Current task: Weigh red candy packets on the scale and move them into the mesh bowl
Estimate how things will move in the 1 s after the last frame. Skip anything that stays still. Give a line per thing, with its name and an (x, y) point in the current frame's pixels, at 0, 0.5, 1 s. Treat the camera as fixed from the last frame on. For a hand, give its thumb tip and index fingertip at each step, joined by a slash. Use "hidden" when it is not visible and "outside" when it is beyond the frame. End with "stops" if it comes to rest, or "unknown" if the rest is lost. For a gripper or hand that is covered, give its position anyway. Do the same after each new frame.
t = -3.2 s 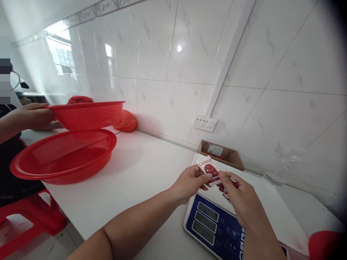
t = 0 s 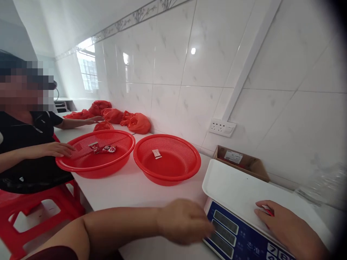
red and white candy packet: (268, 210) (243, 196) (155, 167)
small dark red candy packet: hidden (234, 191) (159, 158)
right hand: (258, 207)/(255, 207) (232, 174)/(234, 178) (197, 143)/(208, 140)

